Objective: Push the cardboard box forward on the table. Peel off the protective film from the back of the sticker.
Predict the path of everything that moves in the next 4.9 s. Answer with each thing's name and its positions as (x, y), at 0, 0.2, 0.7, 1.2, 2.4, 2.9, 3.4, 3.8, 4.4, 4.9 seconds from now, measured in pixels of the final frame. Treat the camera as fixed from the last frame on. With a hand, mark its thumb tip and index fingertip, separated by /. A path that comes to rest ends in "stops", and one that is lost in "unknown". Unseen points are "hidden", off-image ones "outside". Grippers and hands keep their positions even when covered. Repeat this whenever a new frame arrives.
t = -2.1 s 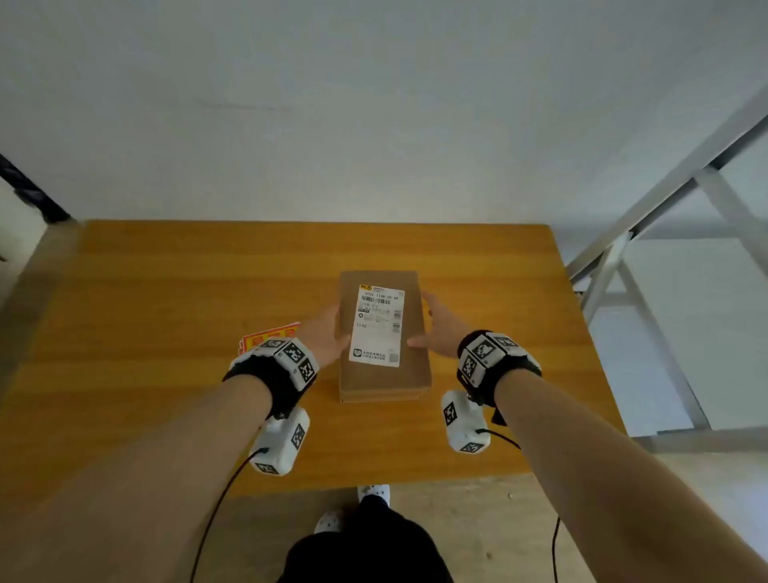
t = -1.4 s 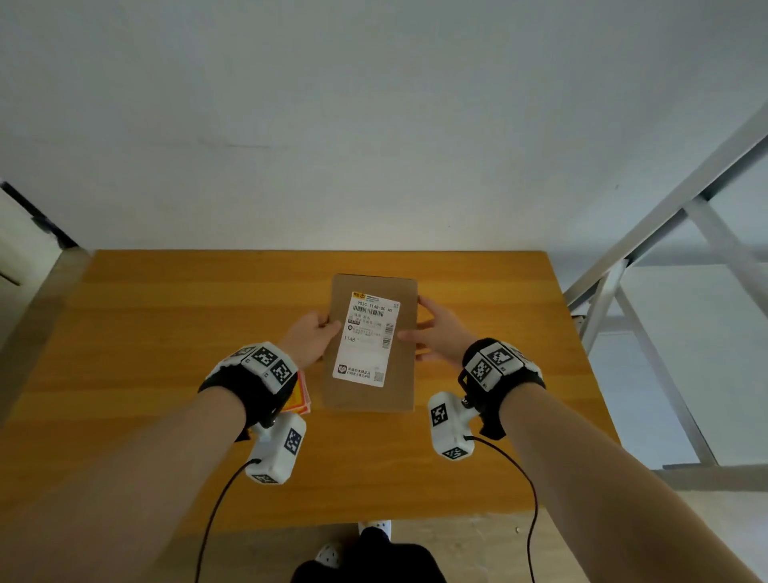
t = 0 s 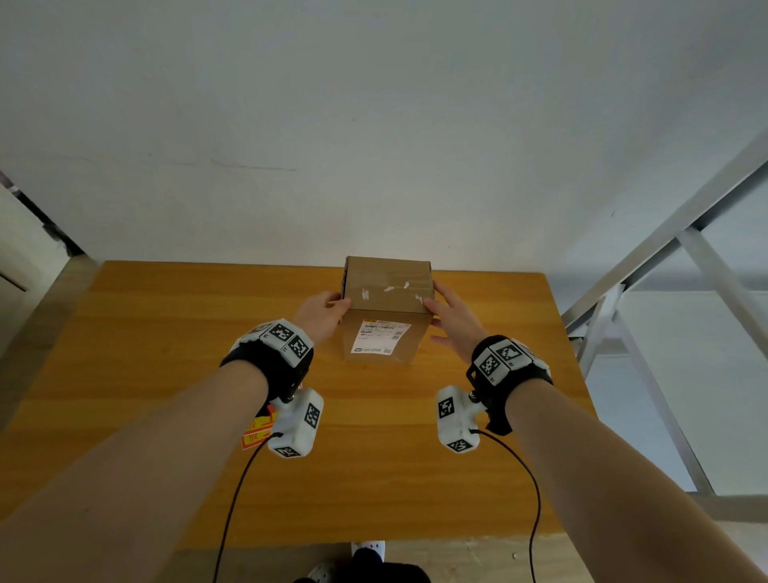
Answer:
red and yellow fragile sticker: (258, 429) (258, 429) (258, 429) (258, 429) (182, 398) (156, 399) (115, 416) (104, 416) (100, 410) (105, 424)
left hand: (351, 297)/(345, 294) (342, 296)/(335, 287) (266, 335)/(271, 304) (220, 407)/(235, 381) (241, 437)/(251, 406) (229, 405)/(230, 378) (238, 380)/(237, 382) (232, 357)/(229, 361) (245, 355)/(239, 360) (264, 345)/(264, 351)
right hand: (423, 299)/(429, 280) (426, 296)/(436, 277) (365, 316)/(368, 288) (285, 383)/(290, 360) (290, 391)/(304, 372) (289, 373)/(288, 371) (294, 360)/(295, 357) (294, 358)/(290, 357) (265, 353)/(267, 342) (265, 358)/(258, 352)

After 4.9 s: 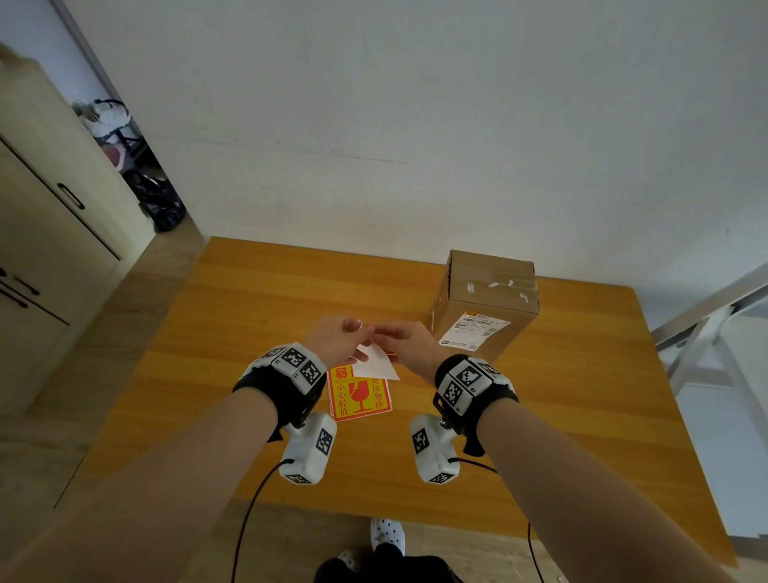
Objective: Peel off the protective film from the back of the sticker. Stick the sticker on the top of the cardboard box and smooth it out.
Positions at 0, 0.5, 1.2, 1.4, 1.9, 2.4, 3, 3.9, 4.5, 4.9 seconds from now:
red and yellow fragile sticker: (374, 358) (378, 357) (377, 361) (376, 354) (382, 347) (391, 349) (392, 347) (385, 312) (394, 317) (411, 324)
white sticker backing film: (376, 363) (378, 362) (374, 365) (366, 353) (362, 352) (345, 370) (339, 377) (376, 389) stops
left hand: (374, 325)/(370, 331) (371, 324)/(378, 334) (372, 336)/(375, 341) (363, 343)/(366, 348) (338, 363)/(337, 362) (311, 385)/(310, 378) (316, 387)/(313, 379) (390, 318)/(397, 305) (399, 300)/(389, 295) (379, 303)/(380, 304)
right hand: (375, 337)/(364, 331) (382, 335)/(374, 332) (382, 333)/(384, 338) (387, 333)/(386, 338) (407, 331)/(398, 336) (424, 333)/(418, 334) (414, 333)/(409, 336) (406, 300)/(394, 304) (397, 291)/(380, 297) (437, 306)/(451, 290)

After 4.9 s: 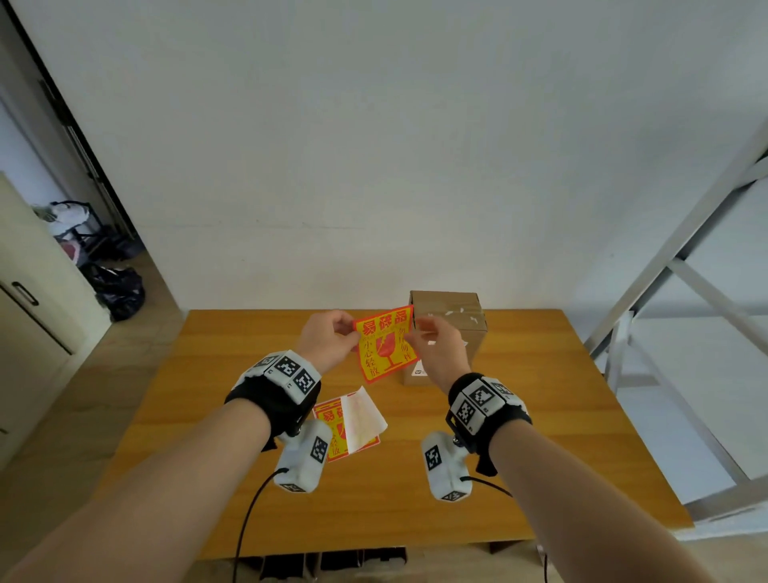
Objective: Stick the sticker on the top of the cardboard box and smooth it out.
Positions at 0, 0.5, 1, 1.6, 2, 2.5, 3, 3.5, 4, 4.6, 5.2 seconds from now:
red and yellow fragile sticker: (388, 344) (391, 341) (420, 313) (446, 297) (447, 303) (447, 305) stops
left hand: (360, 333)/(361, 331) (365, 342)/(364, 318) (397, 324)/(393, 278) (426, 299)/(400, 275) (432, 301)/(406, 292) (428, 302)/(404, 298) (429, 304)/(408, 295) (428, 303)/(411, 295) (428, 305)/(411, 295) (447, 308)/(436, 288) (446, 320)/(436, 293)
right hand: (406, 329)/(415, 317) (420, 338)/(419, 339) (449, 312)/(450, 309) (470, 297)/(475, 296) (466, 305)/(476, 304) (467, 306)/(479, 302) (467, 305)/(481, 300) (467, 305)/(480, 300) (467, 306)/(481, 300) (452, 305)/(457, 287) (448, 325)/(448, 294)

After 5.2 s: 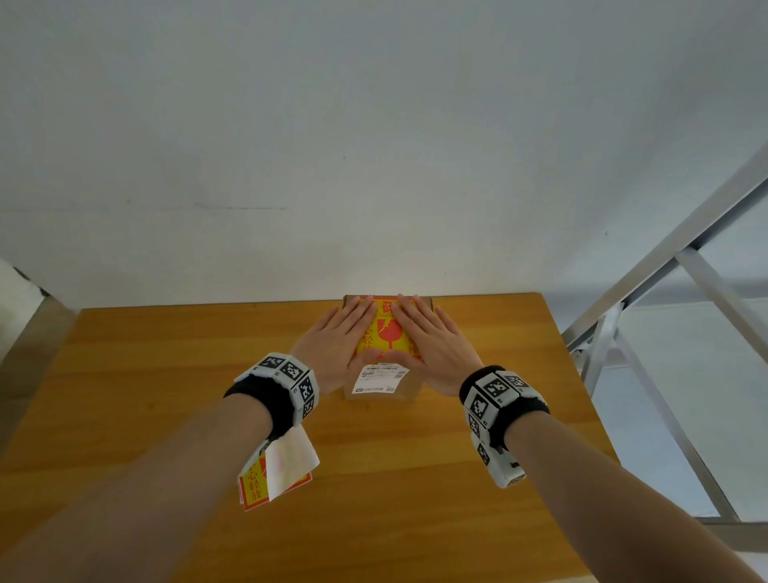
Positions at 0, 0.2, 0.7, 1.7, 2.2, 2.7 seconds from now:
left hand: (383, 349)/(377, 301) (383, 350)/(377, 301) (374, 354)/(371, 303) (371, 327)/(358, 294) (337, 331)/(333, 312) (351, 368)/(353, 348)
right hand: (387, 353)/(393, 301) (387, 354)/(393, 303) (400, 358)/(397, 308) (405, 329)/(411, 296) (429, 315)/(434, 294) (439, 353)/(428, 341)

